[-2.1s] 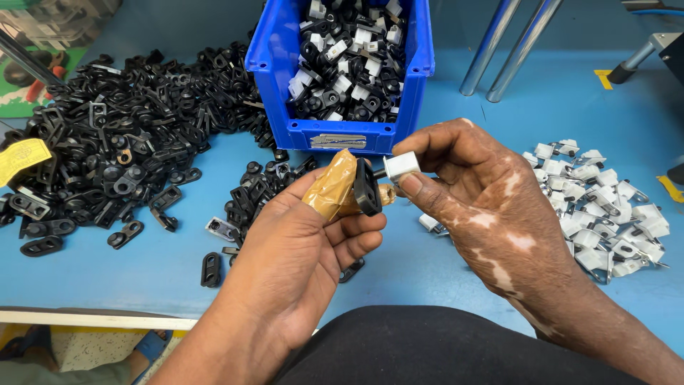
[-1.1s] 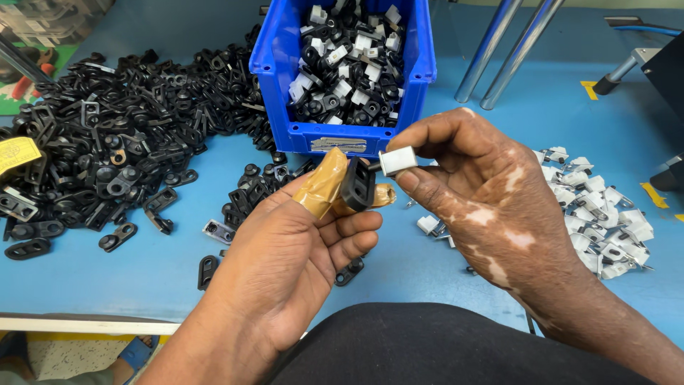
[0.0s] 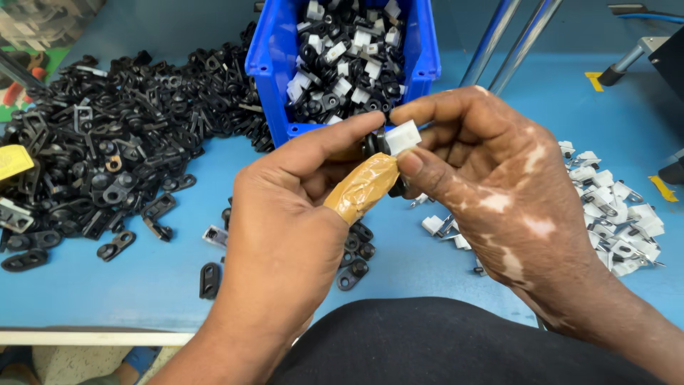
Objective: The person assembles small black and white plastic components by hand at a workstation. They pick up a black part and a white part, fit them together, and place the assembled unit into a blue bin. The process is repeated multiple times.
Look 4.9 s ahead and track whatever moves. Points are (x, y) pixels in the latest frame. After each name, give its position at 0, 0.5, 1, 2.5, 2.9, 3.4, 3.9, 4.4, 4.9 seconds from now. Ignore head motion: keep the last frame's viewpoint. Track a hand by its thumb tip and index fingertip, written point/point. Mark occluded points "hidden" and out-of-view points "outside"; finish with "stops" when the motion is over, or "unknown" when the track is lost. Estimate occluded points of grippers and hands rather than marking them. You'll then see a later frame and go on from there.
black oval plastic part: (385, 163) (385, 200) (387, 175) (406, 137) (415, 155) (435, 153) (393, 224) hidden hidden
white plastic block with metal tab: (402, 139) (399, 167) (413, 155) (424, 164) (417, 182) (421, 176) (391, 228) hidden hidden
left hand: (382, 182)/(378, 125) (374, 193)/(376, 165) (357, 190)/(359, 146) (374, 165)/(366, 97) (397, 160)/(388, 123) (408, 156)/(401, 112) (351, 205)/(367, 189) (335, 185)/(331, 169) (326, 181)/(331, 159)
right hand: (400, 165)/(400, 130) (391, 191)/(395, 153) (401, 179)/(425, 133) (396, 196)/(430, 138) (382, 213)/(433, 128) (390, 216)/(457, 115) (382, 269)/(376, 209) (437, 211)/(447, 194) (411, 229)/(423, 210)

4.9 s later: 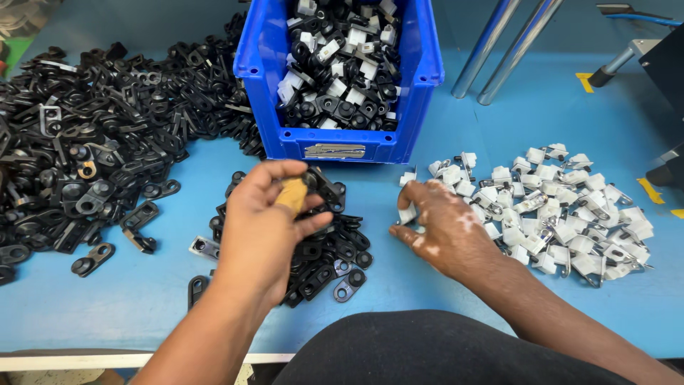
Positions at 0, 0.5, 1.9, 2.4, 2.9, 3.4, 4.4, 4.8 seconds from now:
black oval plastic part: (324, 188) (365, 210) (349, 182) (389, 204) (366, 193) (384, 188) (382, 154) (371, 139)
white plastic block with metal tab: (407, 214) (377, 200) (378, 184) (385, 169) (385, 176) (413, 171) (439, 149) (425, 149)
left hand: (304, 192)/(309, 168) (355, 212)/(362, 187) (333, 190)/(358, 189) (359, 210)/(368, 162) (344, 190)/(350, 165) (363, 179)/(367, 147) (349, 174)/(342, 124) (336, 184)/(326, 121)
right hand: (395, 235)/(405, 215) (381, 208)/(370, 194) (387, 199)/(375, 170) (387, 182)/(387, 166) (382, 202)/(393, 151) (398, 208)/(426, 158) (396, 180)/(403, 149) (386, 169)/(402, 132)

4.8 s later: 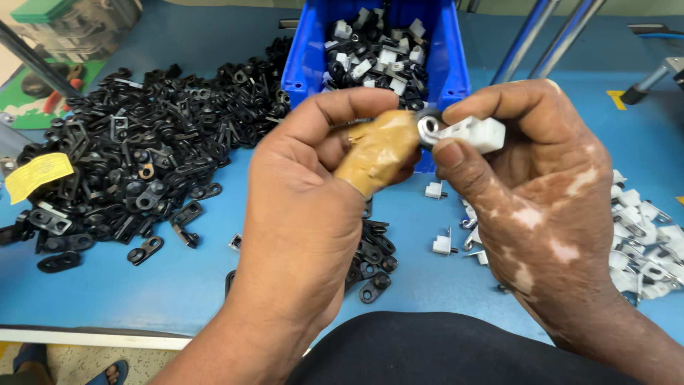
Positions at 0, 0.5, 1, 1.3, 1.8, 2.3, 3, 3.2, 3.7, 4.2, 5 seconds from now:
black oval plastic part: (430, 126) (429, 147) (431, 124) (431, 110) (430, 157) (445, 155) (441, 194) (425, 163) hidden hidden hidden
white plastic block with metal tab: (478, 135) (460, 154) (470, 168) (475, 146) (425, 193) (450, 175) (434, 195) (425, 163) hidden hidden hidden
black oval plastic part: hidden hidden hidden hidden hidden hidden hidden hidden hidden (374, 172) (394, 162)
white plastic block with metal tab: hidden hidden hidden hidden hidden hidden hidden hidden hidden (442, 191) (432, 153)
left hand: (397, 164)/(391, 111) (400, 150)/(386, 109) (422, 149)/(418, 112) (426, 147)/(415, 91) (407, 175)/(401, 135) (422, 156)/(433, 115) (379, 170)/(410, 184) (349, 212)/(360, 197) (382, 197)/(367, 189) (367, 175)/(369, 157) (375, 163)/(401, 174)
right hand: (442, 151)/(457, 121) (422, 164)/(444, 128) (429, 172)/(454, 139) (441, 172)/(465, 132) (409, 220)/(443, 172) (430, 207)/(481, 151) (408, 231)/(415, 167) (434, 209)/(430, 161) (448, 201)/(438, 167) (428, 205)/(431, 193) (432, 166)/(429, 144)

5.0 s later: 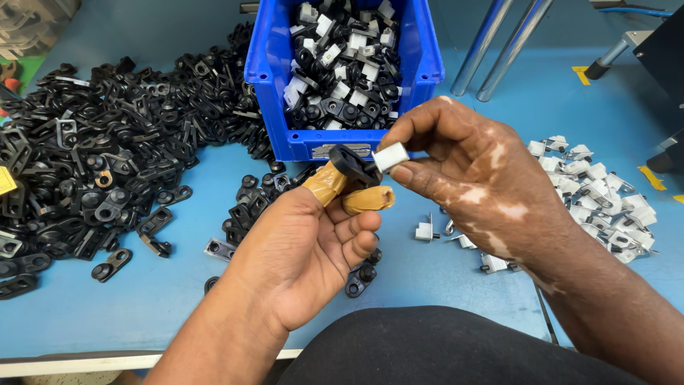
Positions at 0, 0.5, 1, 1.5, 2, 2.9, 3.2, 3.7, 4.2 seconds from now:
black oval plastic part: (354, 167) (376, 193) (369, 167) (374, 167) (370, 171) (383, 170) (374, 173) (379, 169) (412, 135)
white plastic block with metal tab: (390, 157) (380, 161) (381, 150) (387, 142) (385, 145) (394, 137) (388, 151) (402, 145) (438, 131)
left hand: (333, 170)/(362, 179) (352, 171)/(366, 159) (345, 188)/(345, 137) (357, 188)/(363, 117) (350, 151)/(366, 155) (377, 162)/(378, 119) (358, 163)/(357, 143) (360, 170)/(360, 141) (387, 160)/(379, 128)
right hand: (391, 172)/(387, 147) (388, 180)/(374, 152) (387, 169)/(381, 126) (390, 164)/(384, 132) (385, 163)/(376, 124) (388, 159)/(387, 131) (390, 179)/(393, 134) (395, 173)/(414, 131) (411, 157)/(442, 101)

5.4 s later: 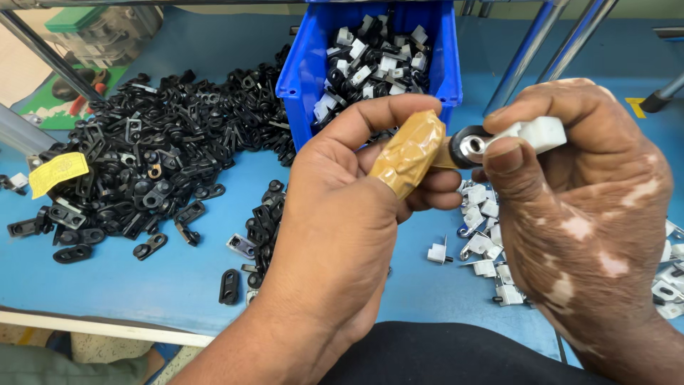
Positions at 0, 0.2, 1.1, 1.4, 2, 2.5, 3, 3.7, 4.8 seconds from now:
black oval plastic part: (468, 148) (465, 146) (452, 138) (448, 136) (456, 135) (478, 142) (486, 134) (456, 159) hidden
white plastic block with metal tab: (534, 136) (504, 151) (487, 163) (491, 149) (452, 175) (487, 162) (487, 154) (442, 159) hidden
left hand: (438, 163)/(437, 115) (443, 168)/(431, 117) (431, 160)/(421, 106) (423, 147)/(423, 111) (428, 140)/(425, 118) (438, 164)/(452, 107) (445, 140)/(454, 124) (402, 140)/(431, 145) (402, 206)/(425, 177)
right hand: (488, 152)/(494, 127) (464, 173)/(478, 137) (460, 175)/(476, 135) (464, 163)/(469, 135) (436, 202)/(466, 152) (461, 194)/(517, 107) (472, 183)/(521, 89) (455, 186)/(455, 146) (478, 200)/(487, 187)

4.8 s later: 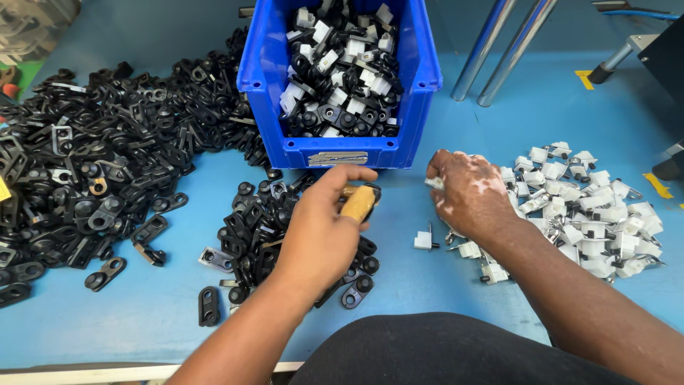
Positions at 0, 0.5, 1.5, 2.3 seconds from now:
black oval plastic part: (370, 198) (359, 200) (403, 208) (367, 208)
white plastic block with metal tab: (435, 184) (416, 176) (396, 171) (388, 172)
left hand: (353, 215)/(373, 181) (345, 200)/(364, 167) (360, 189)/(374, 179) (362, 175)/(355, 148)
right hand: (431, 193)/(438, 179) (418, 193)/(415, 173) (405, 191)/(388, 161) (383, 203)/(400, 152)

